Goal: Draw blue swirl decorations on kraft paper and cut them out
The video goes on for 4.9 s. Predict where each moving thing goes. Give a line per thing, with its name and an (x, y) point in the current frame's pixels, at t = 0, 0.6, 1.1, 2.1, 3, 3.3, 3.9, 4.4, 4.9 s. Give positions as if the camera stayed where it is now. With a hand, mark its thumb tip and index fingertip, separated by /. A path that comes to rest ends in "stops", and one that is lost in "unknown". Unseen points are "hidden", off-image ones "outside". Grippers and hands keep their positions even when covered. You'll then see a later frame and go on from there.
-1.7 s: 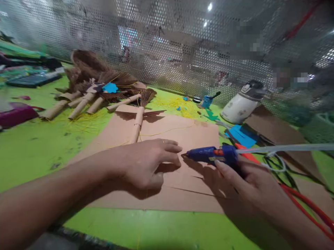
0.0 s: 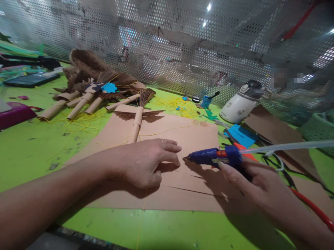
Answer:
right hand: (219, 163)/(209, 162) (216, 162)/(208, 161) (218, 162)/(211, 165) (219, 162)/(211, 160) (215, 161)/(208, 161) (217, 163)/(210, 163) (219, 164)/(215, 169) (220, 167)/(220, 173) (223, 163)/(218, 167)

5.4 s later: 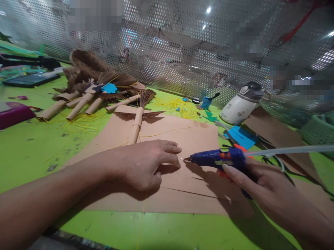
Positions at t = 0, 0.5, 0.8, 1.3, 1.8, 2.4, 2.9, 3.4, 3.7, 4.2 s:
blue hot glue gun: (223, 159) (220, 158) (219, 158) (221, 158) (219, 158) (222, 158) (223, 158) (226, 156) (227, 152) (221, 153)
right hand: (221, 167)/(213, 171) (218, 165)/(215, 172) (217, 165)/(211, 167) (220, 166)/(214, 168) (217, 163)/(208, 161) (222, 163)/(216, 168) (222, 164)/(216, 172) (224, 162)/(219, 166) (225, 162)/(225, 171) (220, 158)/(214, 161)

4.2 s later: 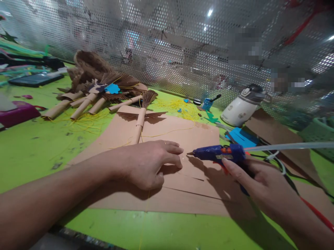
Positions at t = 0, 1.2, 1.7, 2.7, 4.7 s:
blue hot glue gun: (223, 154) (219, 154) (222, 154) (223, 155) (239, 155)
right hand: (222, 159)/(215, 162) (218, 161)/(210, 157) (221, 160)/(214, 161) (221, 160)/(212, 158) (236, 164)/(235, 173)

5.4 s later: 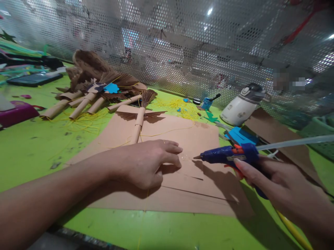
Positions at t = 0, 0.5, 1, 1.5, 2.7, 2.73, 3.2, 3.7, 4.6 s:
blue hot glue gun: (234, 156) (228, 156) (226, 156) (227, 154) (232, 155) (232, 155) (233, 157) (230, 154) (231, 154)
right hand: (236, 163)/(243, 182) (228, 164)/(225, 172) (225, 165)/(223, 171) (224, 162)/(229, 177) (231, 162)/(233, 175) (231, 162)/(233, 175) (231, 165)/(232, 175) (229, 162)/(226, 165) (229, 163)/(224, 163)

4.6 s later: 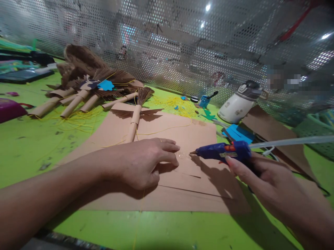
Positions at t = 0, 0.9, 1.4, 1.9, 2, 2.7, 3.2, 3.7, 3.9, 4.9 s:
right hand: (226, 161)/(221, 161) (223, 161)/(221, 167) (224, 161)/(222, 164) (227, 159)/(224, 164) (228, 160)/(226, 168) (230, 164)/(226, 170) (230, 165)/(225, 169) (231, 167)/(230, 179) (229, 166)/(230, 179) (230, 166)/(240, 185)

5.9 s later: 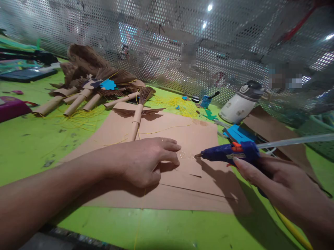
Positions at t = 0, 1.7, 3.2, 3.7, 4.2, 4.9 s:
right hand: (235, 162)/(232, 162) (230, 164)/(234, 178) unknown

